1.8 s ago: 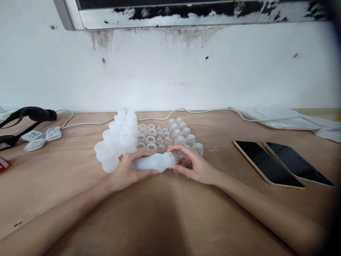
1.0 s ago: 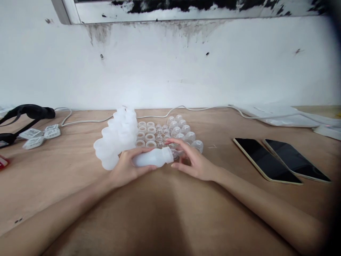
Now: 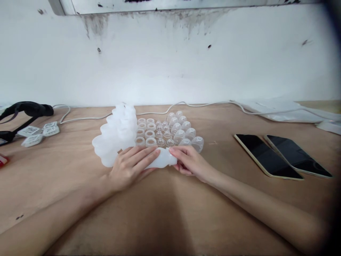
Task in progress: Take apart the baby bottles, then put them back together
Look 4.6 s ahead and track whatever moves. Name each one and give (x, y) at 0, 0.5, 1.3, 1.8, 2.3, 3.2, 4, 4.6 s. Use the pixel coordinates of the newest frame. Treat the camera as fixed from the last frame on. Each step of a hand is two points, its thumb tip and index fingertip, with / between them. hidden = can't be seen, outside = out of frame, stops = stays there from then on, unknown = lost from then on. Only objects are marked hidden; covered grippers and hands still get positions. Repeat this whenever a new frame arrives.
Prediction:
frosted white baby bottle: (158, 158) (148, 151) (146, 151) (147, 151) (149, 153) (162, 164) (197, 114) (197, 113)
screw collar with fitted nipple: (173, 156) (163, 143) (158, 141) (159, 141) (163, 145) (180, 143) (202, 103) (202, 103)
clear dome cap: (198, 144) (198, 144) (178, 131) (176, 135) (174, 140) (188, 135) (203, 98) (204, 97)
left hand: (153, 168)/(161, 151) (151, 159)/(149, 142) (149, 152)/(148, 145) (149, 152)/(148, 144) (152, 156)/(150, 147) (150, 154)/(166, 160) (159, 170)/(166, 164) (155, 192)/(160, 163)
right hand: (168, 149)/(173, 162) (199, 140)/(195, 131) (186, 137)/(188, 129) (183, 139)/(185, 131) (179, 144)/(179, 133) (190, 140)/(182, 126) (199, 102)/(203, 90) (167, 184)/(159, 163)

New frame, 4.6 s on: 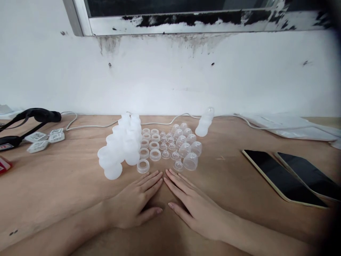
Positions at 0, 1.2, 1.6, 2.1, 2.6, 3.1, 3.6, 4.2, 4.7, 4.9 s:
translucent screw ring: (143, 166) (143, 166) (148, 170) (154, 173) (156, 158) (158, 160) (161, 162) (162, 165) (163, 165) (161, 164)
clear silicone nipple: (178, 165) (178, 165) (178, 165) (172, 174) (172, 176) (176, 161) (175, 160) (168, 166) (167, 163) (164, 165)
left hand: (159, 212)/(165, 179) (160, 213)/(167, 178) (150, 188)/(157, 172) (157, 181)/(160, 167) (160, 164)/(155, 154) (161, 165)/(157, 155) (163, 169)/(160, 156) (165, 173)/(161, 160) (166, 171)/(162, 161) (164, 170)/(160, 160)
right hand: (173, 203)/(164, 177) (172, 204)/(163, 178) (180, 178)/(178, 159) (174, 170)/(172, 171) (174, 180)/(170, 176) (176, 162)/(173, 159) (177, 165)/(172, 155) (176, 172)/(167, 164) (172, 164)/(169, 163) (170, 169)/(164, 169)

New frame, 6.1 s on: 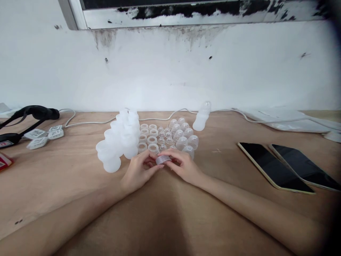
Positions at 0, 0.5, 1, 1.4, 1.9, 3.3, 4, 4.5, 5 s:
translucent screw ring: (163, 160) (161, 162) (162, 163) (160, 162) (159, 163) (160, 160) (159, 162) (160, 161) (163, 153)
clear silicone nipple: (163, 159) (162, 160) (162, 162) (160, 161) (159, 162) (160, 158) (159, 160) (160, 160) (163, 150)
left hand: (163, 166)/(159, 162) (158, 162)/(156, 162) (159, 164)/(157, 163) (158, 162)/(155, 161) (158, 160)/(154, 162) (159, 162)/(156, 158) (157, 163)/(155, 161) (158, 163)/(157, 162) (115, 161)/(100, 152)
right hand: (167, 161)/(158, 157) (163, 163)/(158, 156) (162, 161)/(160, 162) (162, 158)/(155, 156) (161, 160)/(156, 157) (164, 160)/(156, 153) (163, 163)/(155, 156) (162, 161)/(155, 154) (169, 150)/(161, 145)

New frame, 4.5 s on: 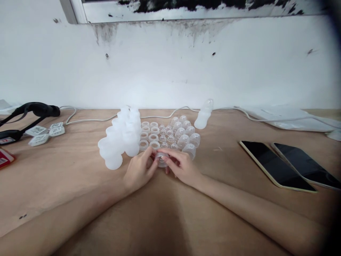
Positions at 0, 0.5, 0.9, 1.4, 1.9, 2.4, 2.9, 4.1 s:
frosted white baby bottle: (111, 157) (110, 156) (145, 156) (153, 152) (155, 157) (151, 164) (155, 160) (151, 153)
translucent screw ring: (162, 159) (165, 151) (166, 145) (171, 143) (173, 150) (172, 154) (172, 153) (163, 144)
clear silicone nipple: (162, 158) (165, 148) (168, 143) (176, 141) (178, 148) (180, 151) (178, 151) (169, 140)
left hand: (160, 161)/(158, 160) (116, 158)/(101, 150) (148, 166)/(142, 151) (157, 160)/(154, 149) (158, 163)/(156, 154) (152, 152)/(160, 167) (157, 160)/(153, 161) (154, 157)/(152, 153)
right hand: (164, 159)/(156, 152) (171, 148)/(162, 143) (169, 148)/(170, 141) (173, 149)/(177, 136) (175, 158)/(167, 144) (175, 163)/(164, 149) (176, 162)/(164, 144) (187, 130)/(190, 139)

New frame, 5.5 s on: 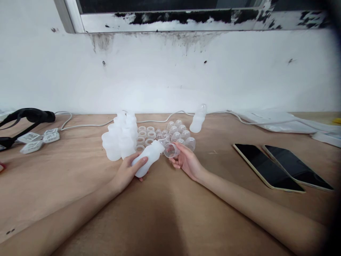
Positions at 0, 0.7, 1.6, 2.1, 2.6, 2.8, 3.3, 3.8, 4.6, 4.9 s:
frosted white baby bottle: (147, 159) (150, 168) (206, 126) (205, 130) stops
translucent screw ring: (158, 147) (165, 156) (220, 114) (209, 118) stops
clear silicone nipple: (163, 142) (171, 153) (226, 110) (219, 112) (213, 114) stops
clear dome cap: (171, 150) (174, 152) (227, 110) (211, 114) stops
translucent screw ring: (151, 150) (151, 150) (151, 150) (151, 150) (151, 150) (151, 150) (151, 150) (151, 152) (152, 163) (152, 162)
clear silicone nipple: (170, 151) (170, 151) (170, 151) (170, 151) (170, 151) (170, 151) (170, 151) (170, 151) (168, 159) (168, 159)
left hand: (148, 156)/(150, 160) (152, 162)/(155, 170) (156, 170)/(169, 181) (159, 179)/(169, 183) (155, 181)/(160, 164) (154, 182)/(158, 165) (154, 182)/(158, 165) (153, 175)/(155, 156) (152, 176)/(158, 164) (152, 176)/(158, 165)
right hand: (176, 143)/(172, 145) (173, 157)/(168, 146) (211, 120)/(219, 106) (204, 122)/(212, 109) (168, 175)/(159, 156) (164, 184)/(157, 167) (165, 182)/(156, 167) (171, 153)/(174, 139) (170, 158)/(167, 160) (169, 162)/(167, 163)

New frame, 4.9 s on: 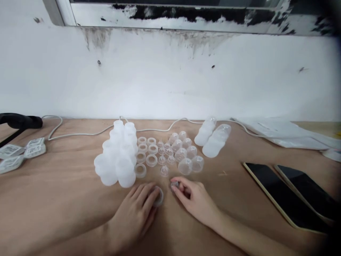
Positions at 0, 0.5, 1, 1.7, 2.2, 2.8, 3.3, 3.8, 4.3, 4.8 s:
translucent screw ring: (157, 196) (154, 200) (161, 186) (162, 187) (161, 180) (170, 188) (167, 189) (168, 190) (167, 184) (164, 186)
clear silicone nipple: (175, 186) (175, 188) (178, 183) (178, 183) (167, 185) (172, 190) (168, 190) (168, 191) (168, 185) (165, 187)
left hand: (155, 206)/(162, 191) (156, 203)/(160, 188) (163, 194)/(161, 174) (164, 196)/(161, 176) (166, 190)/(162, 171) (169, 193)/(165, 179) (165, 186)/(161, 182) (167, 184)/(163, 181) (167, 184)/(160, 178) (165, 185)/(157, 180)
right hand: (175, 187)/(171, 184) (175, 187)/(171, 178) (178, 183)/(173, 173) (182, 183)/(175, 172) (172, 191)/(163, 186) (169, 183)/(167, 180) (168, 184)/(162, 180) (170, 184)/(166, 184) (170, 184)/(165, 178) (168, 187)/(163, 179)

